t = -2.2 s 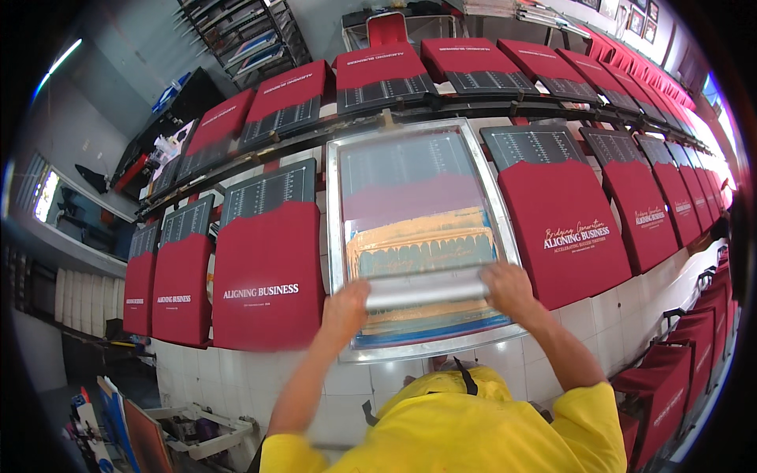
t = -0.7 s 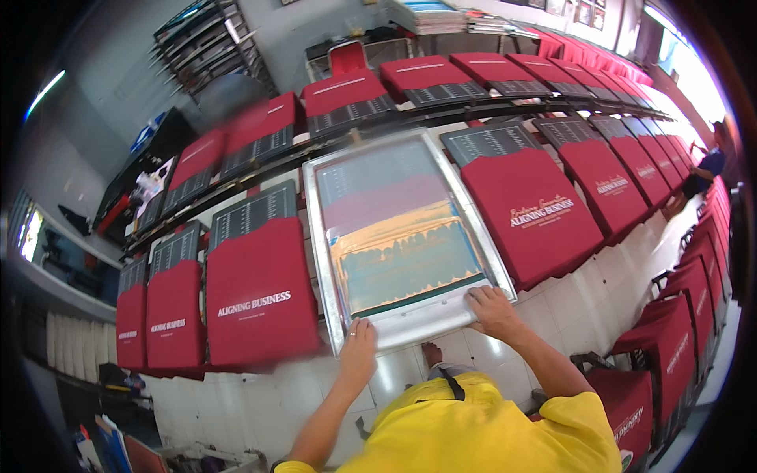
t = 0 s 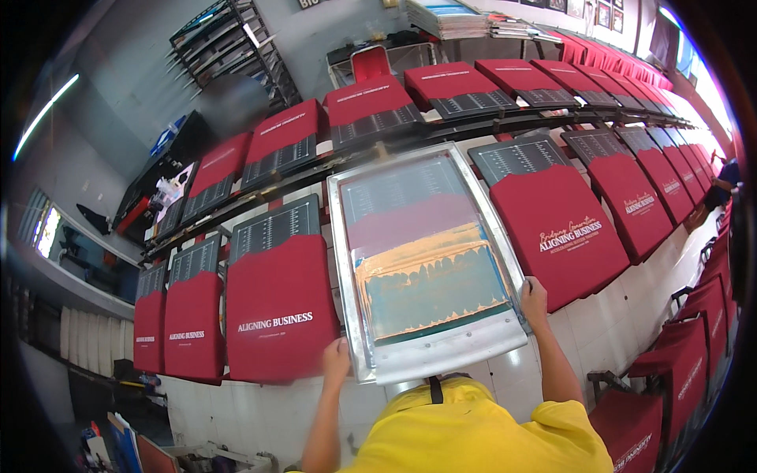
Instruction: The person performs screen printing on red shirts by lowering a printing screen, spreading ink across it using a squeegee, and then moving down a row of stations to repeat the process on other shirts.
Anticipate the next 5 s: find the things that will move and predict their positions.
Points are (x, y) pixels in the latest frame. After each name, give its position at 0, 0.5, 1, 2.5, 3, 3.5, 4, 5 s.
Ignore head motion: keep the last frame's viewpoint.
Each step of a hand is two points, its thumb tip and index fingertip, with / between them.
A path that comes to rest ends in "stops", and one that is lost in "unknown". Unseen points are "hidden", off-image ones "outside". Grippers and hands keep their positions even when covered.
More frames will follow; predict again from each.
aluminium-framed printing screen: (420, 251) (418, 248) (329, 274) (291, 283) stops
silver-handled squeegee: (448, 349) (456, 347) (358, 379) (306, 371) (289, 370) (284, 326) (285, 302) (287, 333)
left hand: (347, 341)/(347, 339) (351, 338)/(351, 337) (265, 360)/(270, 358) (236, 350)/(240, 350) (282, 405)/(292, 409) (300, 388)/(316, 392) (300, 392)/(308, 400) (294, 390)/(305, 399)
right hand: (527, 282)/(526, 278) (534, 280)/(537, 293) (455, 323)/(459, 334) (379, 326)/(383, 330) (313, 390)/(295, 370) (301, 336)/(292, 326) (301, 307)/(294, 302) (299, 345)/(300, 331)

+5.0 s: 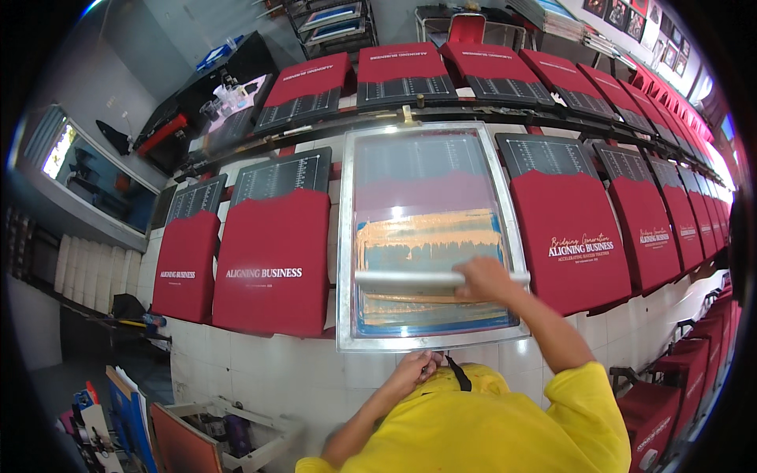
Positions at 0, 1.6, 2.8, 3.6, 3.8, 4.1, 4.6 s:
silver-handled squeegee: (440, 280) (428, 249) (428, 239) (435, 325) (437, 328) stops
left hand: (429, 350)/(441, 361) (366, 258)/(374, 247) (363, 253)/(372, 246) (381, 352)/(381, 323) (370, 336)/(359, 307) (335, 307)/(333, 301) (328, 299)/(330, 298)
right hand: (461, 296)/(460, 278) (487, 252)/(484, 244) (487, 243)/(484, 236) (470, 351)/(483, 324) (501, 311)/(510, 298) (524, 283)/(526, 279) (528, 283)/(527, 292)

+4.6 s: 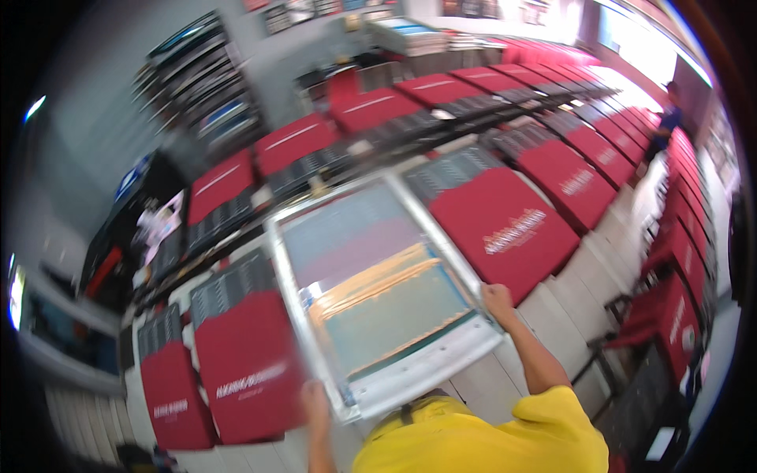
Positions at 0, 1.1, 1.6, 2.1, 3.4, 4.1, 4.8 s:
aluminium-framed printing screen: (374, 287) (267, 334) (262, 337) (256, 338) stops
silver-handled squeegee: (426, 367) (298, 420) (293, 420) (287, 422) (253, 364) (247, 356) (278, 408)
left hand: (317, 381)/(318, 380) (218, 415)/(225, 419) (218, 414)/(223, 414) (215, 416)/(216, 413) (294, 439)/(303, 448) stops
right hand: (484, 285)/(488, 293) (356, 357)/(364, 363) (349, 361)/(354, 366) (342, 367)/(349, 365) (267, 362)/(263, 360) (262, 354)/(258, 352) (292, 409)/(285, 400)

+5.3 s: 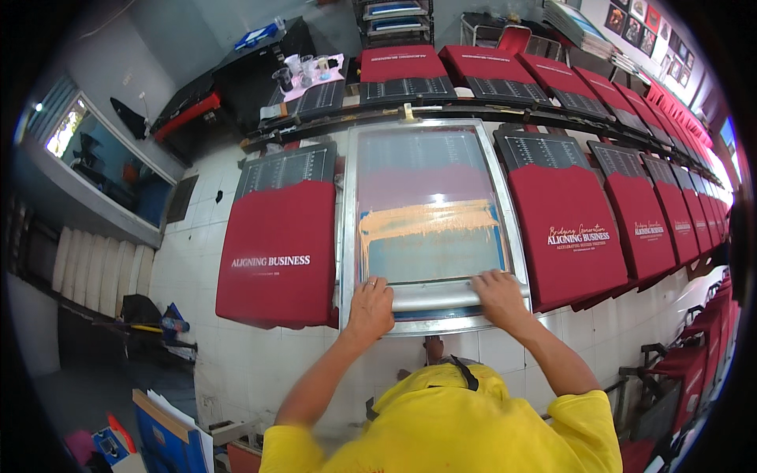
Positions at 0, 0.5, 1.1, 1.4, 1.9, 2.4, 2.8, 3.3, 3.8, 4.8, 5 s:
aluminium-framed printing screen: (427, 218) (427, 218) (427, 218) (427, 218) (427, 218) (427, 218) (427, 218) (429, 218) (428, 219) (357, 218) (319, 229)
silver-handled squeegee: (435, 296) (435, 314) (430, 230) (433, 294) (433, 248) (437, 280) (439, 318) (439, 316) (441, 325) (356, 330) (318, 330)
left hand: (383, 308)/(388, 295) (377, 320)/(384, 306) (370, 240)/(377, 232) (375, 297)/(381, 288) (376, 259)/(382, 250) (378, 287)/(381, 279) (377, 337)/(387, 314) (346, 304)/(338, 287) (341, 297)/(340, 294) (267, 294)/(270, 292) (239, 298)/(244, 298)
right hand: (484, 294)/(482, 287) (491, 318)/(491, 309) (485, 238)/(482, 230) (491, 302)/(489, 289) (488, 256)/(485, 248) (495, 286)/(494, 278) (478, 333)/(484, 311) (518, 277)/(525, 270) (526, 276)/(525, 274) (461, 281)/(461, 294) (413, 283)/(413, 295)

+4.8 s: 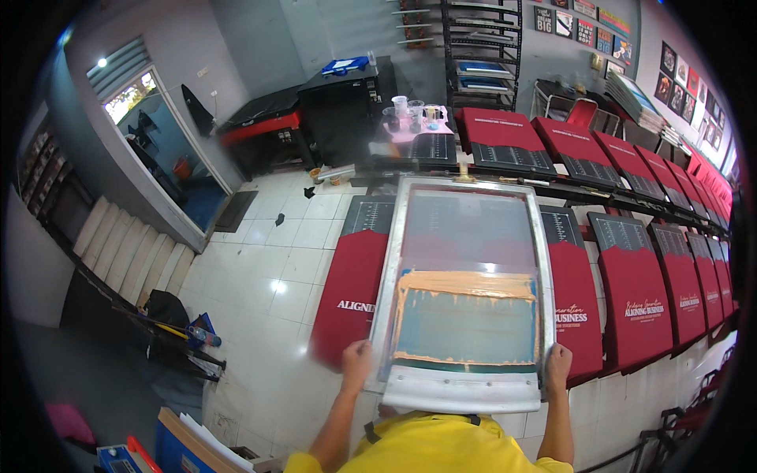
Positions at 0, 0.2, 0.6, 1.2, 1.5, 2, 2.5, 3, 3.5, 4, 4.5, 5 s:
aluminium-framed printing screen: (467, 279) (426, 284) (403, 279) stops
silver-handled squeegee: (462, 388) (420, 387) (394, 373) (390, 373) (389, 371) (382, 369) (388, 327) (395, 294) (396, 290) (393, 297) (384, 354) (380, 350)
left hand: (367, 344)/(367, 342) (328, 343)/(330, 343) (308, 328)/(310, 335) (309, 329)/(311, 329) (307, 328)/(307, 328) (354, 399)/(352, 405) (372, 387)/(383, 398) (370, 388)/(372, 401) (371, 389)/(374, 401) (376, 385)/(377, 397) (362, 387)/(368, 392) (329, 350)/(336, 340)
right hand: (556, 346)/(554, 357) (519, 346)/(516, 357) (492, 338)/(489, 348) (486, 339)/(483, 346) (482, 337)/(482, 341) (401, 387)/(395, 372) (409, 337)/(407, 331) (414, 301)/(409, 298) (414, 298)/(411, 292) (413, 307)/(416, 299) (406, 362)/(404, 356) (432, 364)/(429, 357)

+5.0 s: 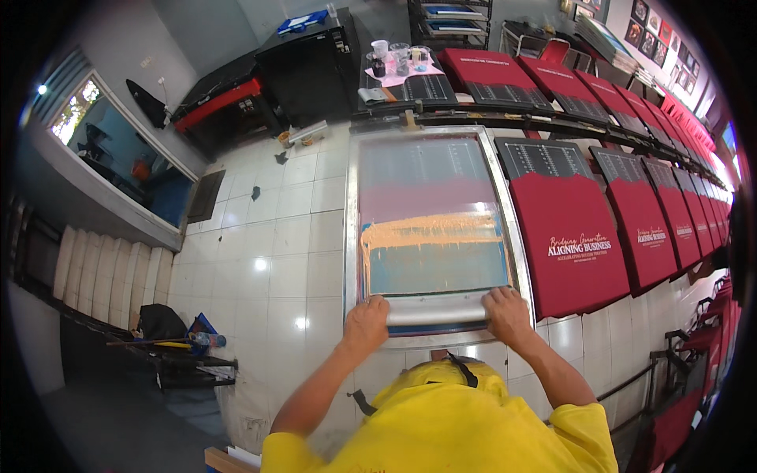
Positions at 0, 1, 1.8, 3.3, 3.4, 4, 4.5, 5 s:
aluminium-framed printing screen: (429, 226) (429, 226) (429, 226) (430, 231) (430, 232) (397, 205) (287, 204) (253, 173)
silver-handled squeegee: (436, 310) (429, 249) (431, 258) (442, 332) (443, 333) (401, 322) (279, 292) (245, 241)
left hand: (377, 323)/(383, 310) (368, 261)/(374, 252) (373, 270)/(380, 260) (344, 300)/(345, 302) (343, 299)/(345, 302) (296, 283)/(301, 283) (204, 266)/(214, 268) (186, 228)/(193, 231)
right hand: (492, 312)/(489, 306) (484, 251)/(481, 243) (485, 262)/(484, 255) (529, 284)/(528, 279) (529, 284)/(528, 280) (511, 275)/(508, 270) (364, 249)/(367, 239) (309, 201)/(313, 195)

